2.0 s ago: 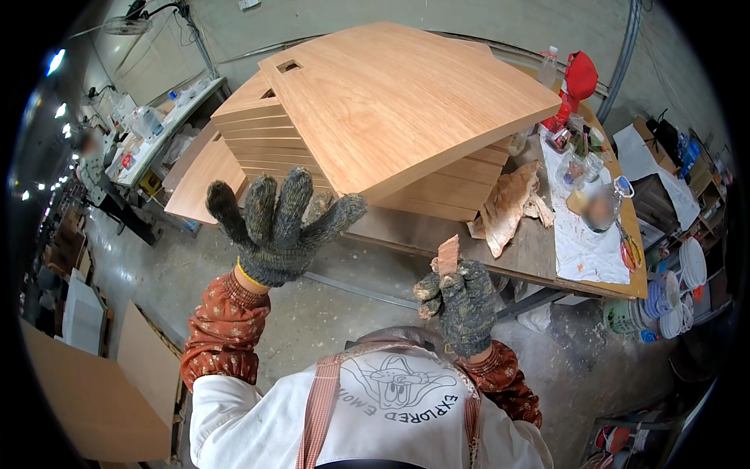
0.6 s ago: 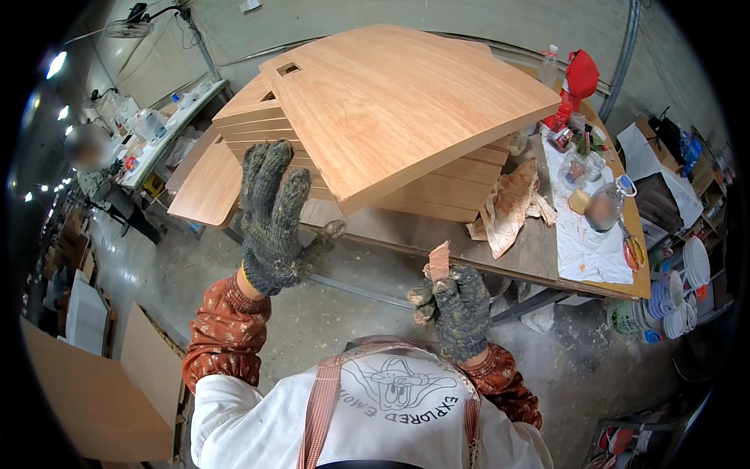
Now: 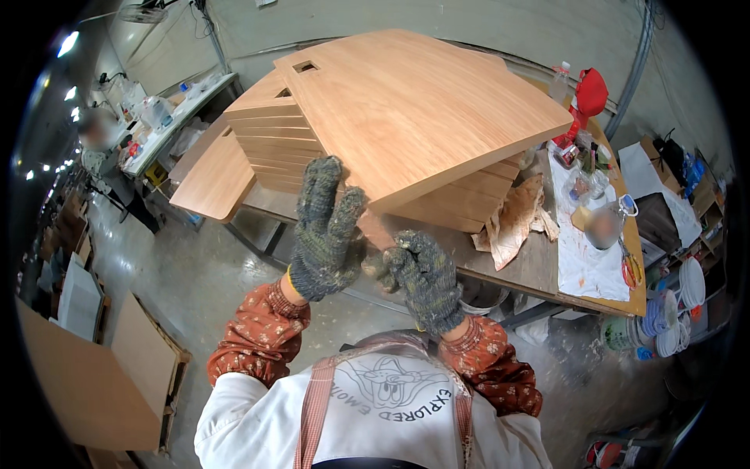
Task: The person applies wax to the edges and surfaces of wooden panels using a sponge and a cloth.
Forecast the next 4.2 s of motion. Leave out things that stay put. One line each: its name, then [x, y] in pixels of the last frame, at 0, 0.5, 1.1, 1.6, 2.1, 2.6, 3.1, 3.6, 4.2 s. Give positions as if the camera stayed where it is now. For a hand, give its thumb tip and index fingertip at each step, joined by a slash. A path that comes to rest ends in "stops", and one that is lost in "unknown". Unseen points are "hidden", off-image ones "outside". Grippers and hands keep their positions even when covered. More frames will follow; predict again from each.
small reddish sandpaper piece: [375, 230] [395, 228] [397, 234] [396, 231] [400, 229] [402, 231] [398, 226] [401, 226] [421, 221]
left hand: [375, 244]/[358, 186] [381, 237]/[357, 186] [368, 241]/[354, 188] [378, 242]/[343, 196] [385, 242]/[370, 199] [378, 243]/[368, 199] [377, 242]/[368, 194] [371, 237]/[362, 196] [360, 228]/[337, 196]
right hand: [388, 257]/[387, 239] [410, 254]/[408, 243] [411, 254]/[415, 241] [410, 247]/[412, 241] [412, 245]/[416, 236] [416, 246]/[419, 239] [410, 242]/[411, 235] [415, 245]/[417, 235] [431, 246]/[434, 232]

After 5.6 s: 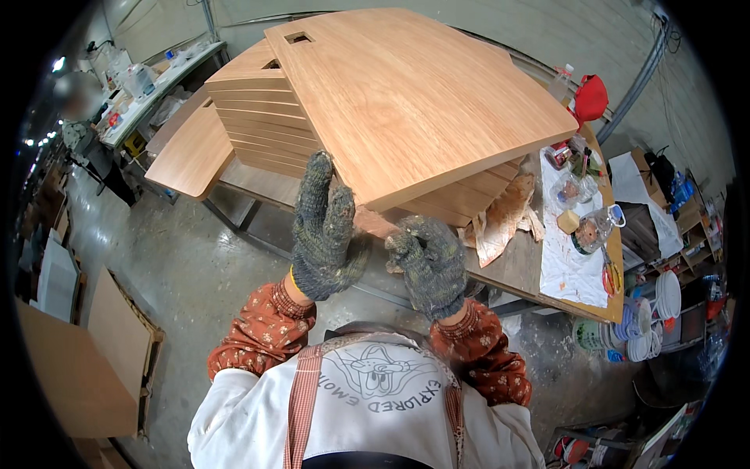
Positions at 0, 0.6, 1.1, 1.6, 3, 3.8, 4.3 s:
small reddish sandpaper piece: [374, 223] [411, 247] [394, 216] [398, 219] [386, 217] [408, 214] [438, 211]
left hand: [364, 231]/[346, 181] [365, 223]/[361, 180] [364, 231]/[366, 185] [364, 233]/[358, 181] [366, 236]/[361, 178] [359, 219]/[351, 179] [367, 218]/[356, 198]
right hand: [394, 244]/[395, 227] [415, 254]/[416, 222] [396, 235]/[410, 204] [395, 242]/[415, 210] [388, 242]/[402, 212] [406, 237]/[424, 207] [430, 238]/[444, 212]

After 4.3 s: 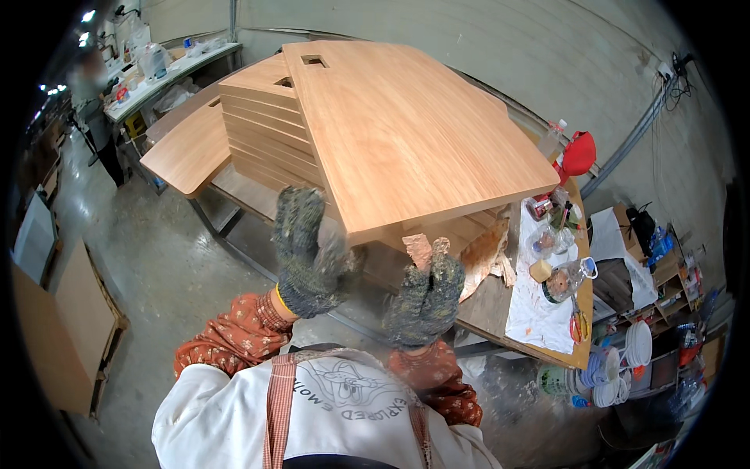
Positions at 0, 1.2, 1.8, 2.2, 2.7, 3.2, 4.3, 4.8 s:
stained cream cloth: [485, 258] [485, 258] [485, 258] [452, 288] [419, 286] [464, 273] [341, 319] [276, 296]
left hand: [350, 248]/[346, 229] [286, 285]/[276, 266] [441, 311]/[444, 281] [454, 328]/[442, 288] [422, 300]/[399, 268] [444, 329]/[436, 266] [328, 324]/[322, 310] [262, 302]/[262, 286]
right hand: [407, 274]/[423, 251] [576, 237]/[581, 229] [477, 255]/[474, 231] [476, 299]/[479, 278] [435, 338]/[422, 278] [479, 248]/[458, 259] [537, 271]/[535, 258] [557, 264]/[552, 237]

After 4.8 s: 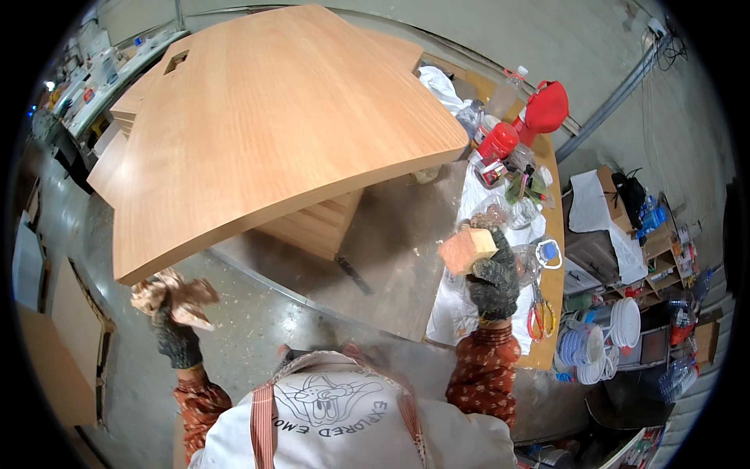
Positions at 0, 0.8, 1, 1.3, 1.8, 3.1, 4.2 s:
stained cream cloth: [173, 297] [224, 108] [248, 118] [251, 122] [273, 124] [255, 124] [250, 116]
yellow sponge block: [466, 250] [190, 375] [135, 336] [134, 318] [120, 318] [135, 323] [142, 325]
left hand: [163, 303]/[164, 288] [201, 141]/[193, 71] [216, 151]/[211, 79] [211, 148]/[209, 83] [221, 151]/[228, 77] [213, 148]/[208, 76] [217, 144]/[208, 74]
right hand: [478, 264]/[481, 222] [206, 386]/[246, 384] [176, 342]/[170, 337] [176, 334]/[175, 316] [167, 336]/[148, 317] [186, 333]/[137, 343] [178, 336]/[146, 332]

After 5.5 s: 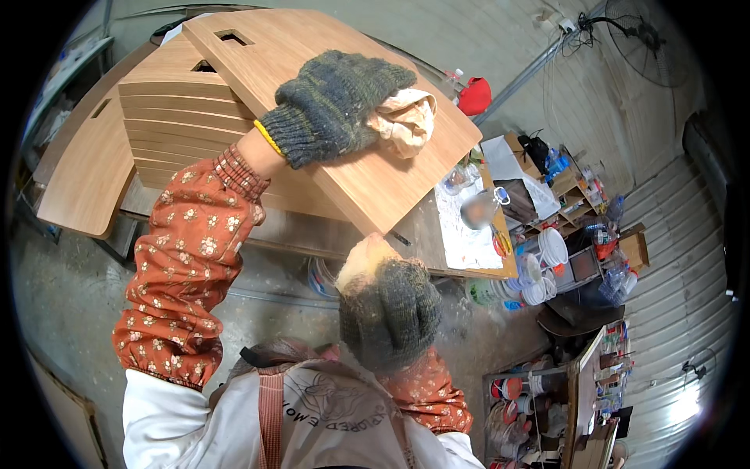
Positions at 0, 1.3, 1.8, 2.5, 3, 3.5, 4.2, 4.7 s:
stained cream cloth: [404, 120] [262, 215] [275, 274] [366, 272] [315, 281] [329, 248] [251, 260] [354, 274]
yellow sponge block: [364, 264] [462, 249] [439, 234] [462, 159] [402, 245] [475, 140] [432, 96] [433, 102]
left hand: [384, 133]/[408, 77] [278, 213]/[267, 177] [278, 285]/[247, 263] [373, 285]/[375, 265] [312, 286]/[304, 267] [335, 279]/[349, 253] [318, 259]/[349, 210] [350, 286]/[319, 216]
right hand: [343, 320]/[341, 292] [452, 274]/[489, 233] [422, 259]/[462, 209] [466, 182]/[476, 136] [392, 270]/[409, 239] [473, 152]/[506, 123] [427, 105]/[455, 71] [427, 114]/[457, 85]

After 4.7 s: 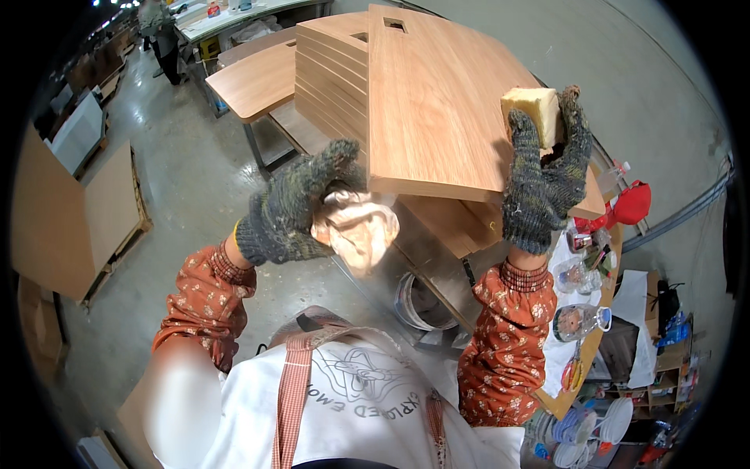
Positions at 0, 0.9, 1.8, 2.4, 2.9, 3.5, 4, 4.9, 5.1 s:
stained cream cloth: [355, 227] [333, 130] [338, 135] [327, 127] [354, 169] [377, 219] [331, 136] [358, 210] [359, 202]
yellow sponge block: [531, 115] [539, 120] [546, 131] [547, 131] [545, 128] [546, 121] stops
left hand: [350, 242]/[350, 151] [332, 191]/[371, 184] [336, 198]/[387, 197] [331, 189]/[376, 194] [336, 203]/[362, 170] [359, 232]/[368, 178] [344, 201]/[378, 184] [341, 222]/[353, 171] [344, 219]/[358, 186]
right hand: [519, 124]/[565, 108] [533, 137]/[579, 121] [530, 139]/[577, 122] [531, 138]/[577, 123] [529, 137]/[575, 119] [531, 130]/[578, 112] [527, 132]/[575, 114] stops

